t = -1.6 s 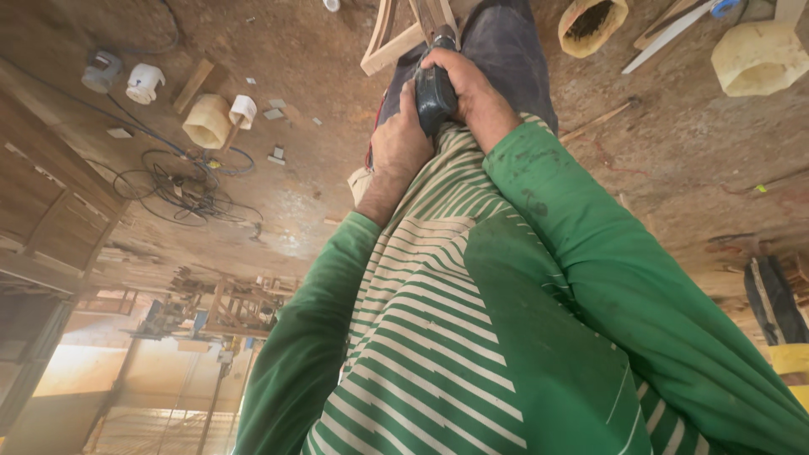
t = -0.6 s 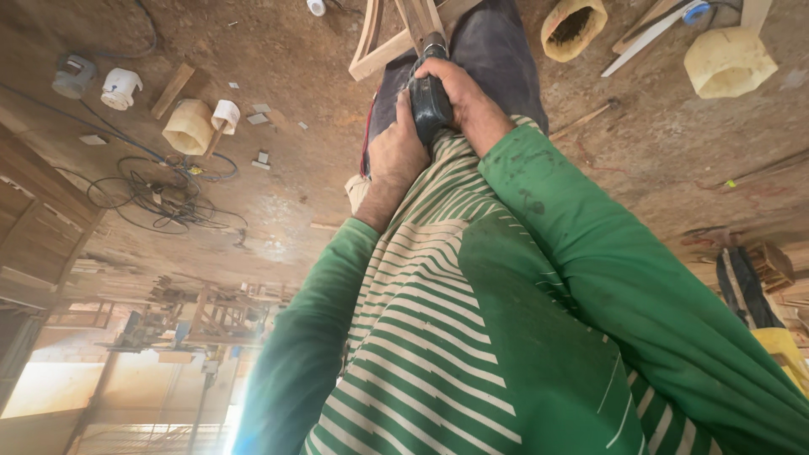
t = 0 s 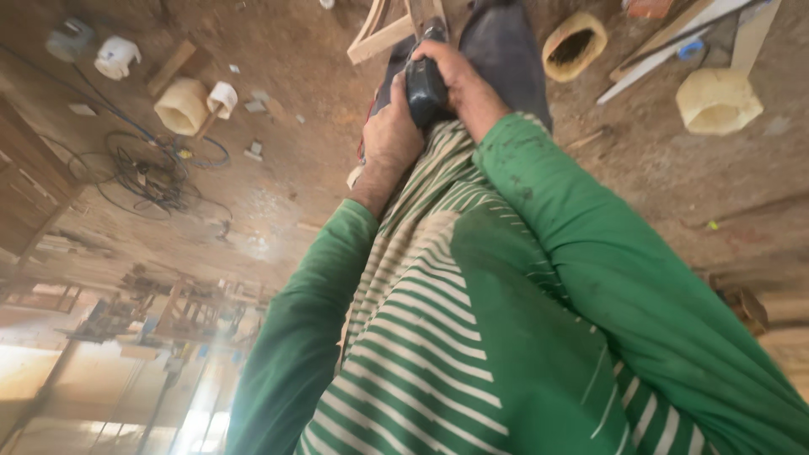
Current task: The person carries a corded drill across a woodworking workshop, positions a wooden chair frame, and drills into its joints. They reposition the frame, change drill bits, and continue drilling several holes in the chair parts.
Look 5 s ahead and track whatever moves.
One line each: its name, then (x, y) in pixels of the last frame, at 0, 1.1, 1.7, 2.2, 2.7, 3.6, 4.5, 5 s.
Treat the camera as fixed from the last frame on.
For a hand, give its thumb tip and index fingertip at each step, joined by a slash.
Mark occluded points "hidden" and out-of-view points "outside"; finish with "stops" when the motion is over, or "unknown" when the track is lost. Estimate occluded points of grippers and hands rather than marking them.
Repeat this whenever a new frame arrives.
corded electric drill: (426, 86) (440, 170) (418, 125) (423, 128) (394, 153) (402, 156) (406, 164) (413, 126)
metal screw: hidden hidden hidden hidden hidden (459, 78) (436, 85) (439, 35)
left hand: (412, 122)/(395, 70) (422, 195)/(421, 160) (424, 149)/(405, 130) (424, 154)/(407, 136) (387, 185)/(373, 157) (399, 190)/(381, 161) (384, 199)/(375, 163) (405, 179)/(380, 133)
right hand: (413, 52)/(410, 56) (448, 129)/(444, 140) (484, 41)/(490, 42) (482, 57)/(485, 44) (489, 92)/(482, 100) (469, 75)/(462, 74) (440, 79)/(432, 74) (443, 32)/(429, 21)

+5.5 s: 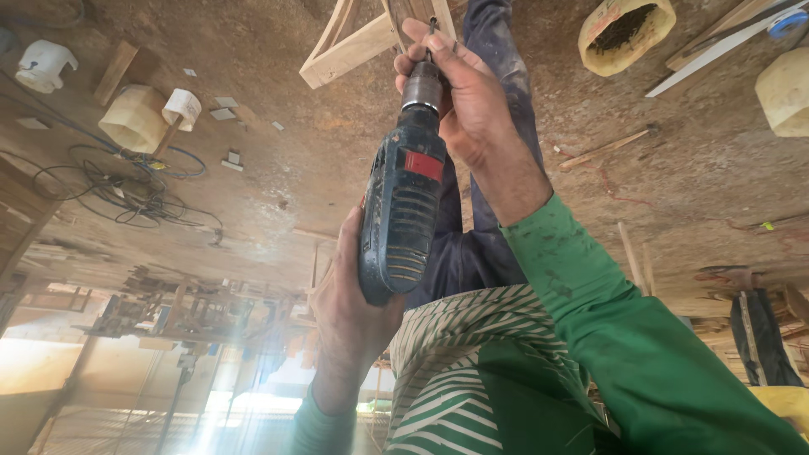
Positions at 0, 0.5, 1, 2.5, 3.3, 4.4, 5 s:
corded electric drill: (406, 196) (405, 193) (398, 195) (419, 179) (412, 171) stops
left hand: (413, 275)/(350, 208) (413, 286)/(348, 202) (405, 291)/(342, 204) (426, 282)/(368, 188) (423, 264)/(362, 179) (415, 261)/(360, 175) (418, 259)/(362, 173)
right hand: (436, 35)/(410, 25) (465, 95)/(455, 69) (450, 120)/(415, 127) (427, 109)/(395, 123) (417, 99)/(395, 116) (418, 98)/(397, 113) (422, 93)/(397, 111)

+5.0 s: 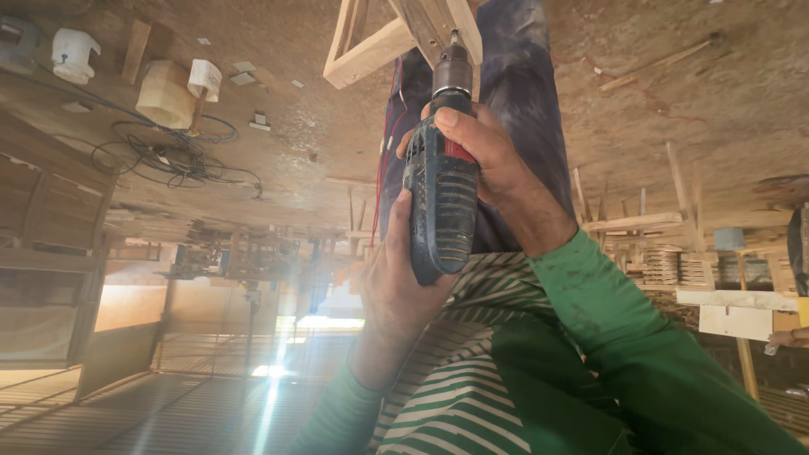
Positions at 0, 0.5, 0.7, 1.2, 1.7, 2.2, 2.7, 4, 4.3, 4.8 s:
corded electric drill: (444, 177) (443, 173) (441, 174) (446, 173) (451, 167) (403, 208) (402, 220) (427, 221) (428, 218) (428, 207)
metal screw: hidden hidden hidden hidden hidden hidden (462, 101) (454, 76) hidden hidden
left hand: (453, 254)/(398, 193) (453, 256)/(395, 192) (461, 252)/(397, 190) (466, 243)/(398, 187) (464, 239)/(403, 185) (412, 265)/(375, 229) (403, 273)/(370, 234) (403, 267)/(377, 230) (434, 281)/(380, 246) (431, 274)/(376, 236)
right hand: (447, 112)/(424, 119) (443, 110)/(424, 119) (436, 108)/(421, 121) (440, 101)/(415, 136) (445, 92)/(419, 127) (507, 103)/(497, 84) (473, 94)/(461, 85) (453, 89)/(445, 83) (442, 73)/(434, 79) (443, 53)/(434, 60)

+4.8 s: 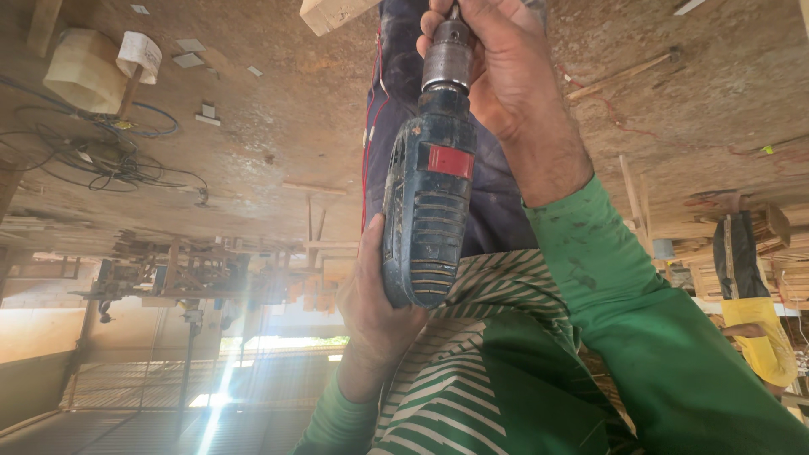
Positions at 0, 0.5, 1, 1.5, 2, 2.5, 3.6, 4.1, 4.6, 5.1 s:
corded electric drill: (432, 187) (423, 183) (431, 180) (430, 173) (439, 164) (429, 165) (434, 157) (436, 153) stops
left hand: (431, 272)/(368, 221) (447, 278)/(362, 208) (443, 279)/(378, 205) (448, 272)/(377, 199) (462, 262)/(388, 192) (450, 256)/(380, 189) (461, 251)/(385, 176) (460, 248)/(385, 169) (470, 241)/(395, 164) (462, 239)/(383, 163)
right hand: outside outside (443, 84)/(415, 77) (440, 80)/(414, 75) (447, 66)/(418, 64) (443, 107)/(401, 87) (446, 87)/(403, 81) (443, 81)/(403, 76) (449, 73)/(411, 66) (443, 75)/(403, 74)

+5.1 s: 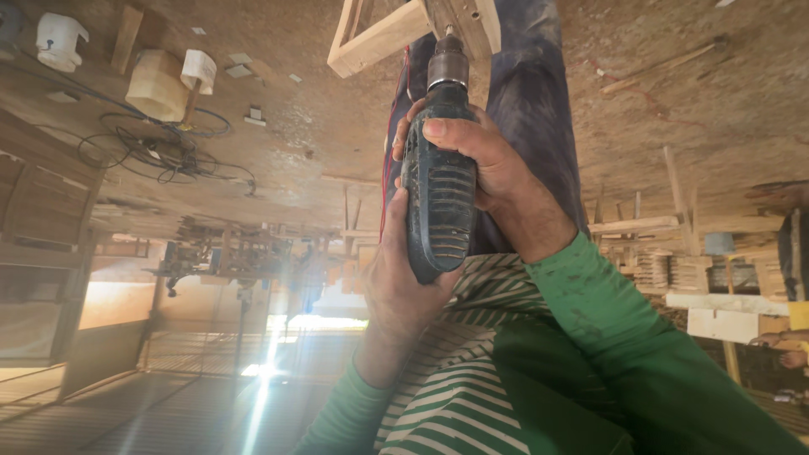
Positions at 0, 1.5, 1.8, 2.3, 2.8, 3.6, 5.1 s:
corded electric drill: (441, 171) (407, 207) (369, 170) (328, 48) (352, 39) (349, 56) (349, 56)
wooden chair frame: (411, 28) (411, 28) (411, 28) outside outside (578, 85) (609, 143)
left hand: (459, 252)/(390, 194) (437, 281)/(377, 220) (376, 209)/(341, 167) (352, 69)/(311, 40) (391, 61)/(356, 46) (327, 49)/(370, 17) (308, 257)/(322, 240)
right hand: (433, 130)/(406, 122) (393, 180)/(391, 171) (383, 149)/(391, 133) (394, 55)/outside (413, 32)/outside (614, 298)/(625, 276) outside

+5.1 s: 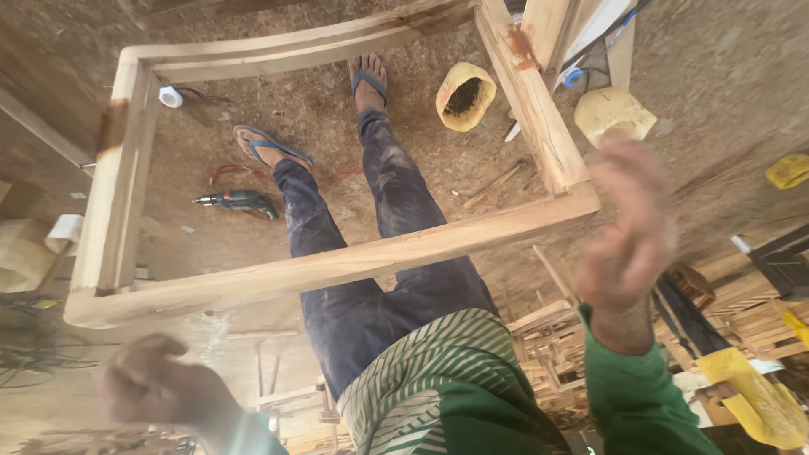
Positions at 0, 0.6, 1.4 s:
wooden chair frame: (341, 139) (322, 120) (285, 34)
left hand: (129, 353)/(161, 341) (222, 224)/(226, 217) (253, 164)/(240, 169)
right hand: (611, 231)/(599, 174) (572, 137)/(552, 116) (554, 52)/(550, 38)

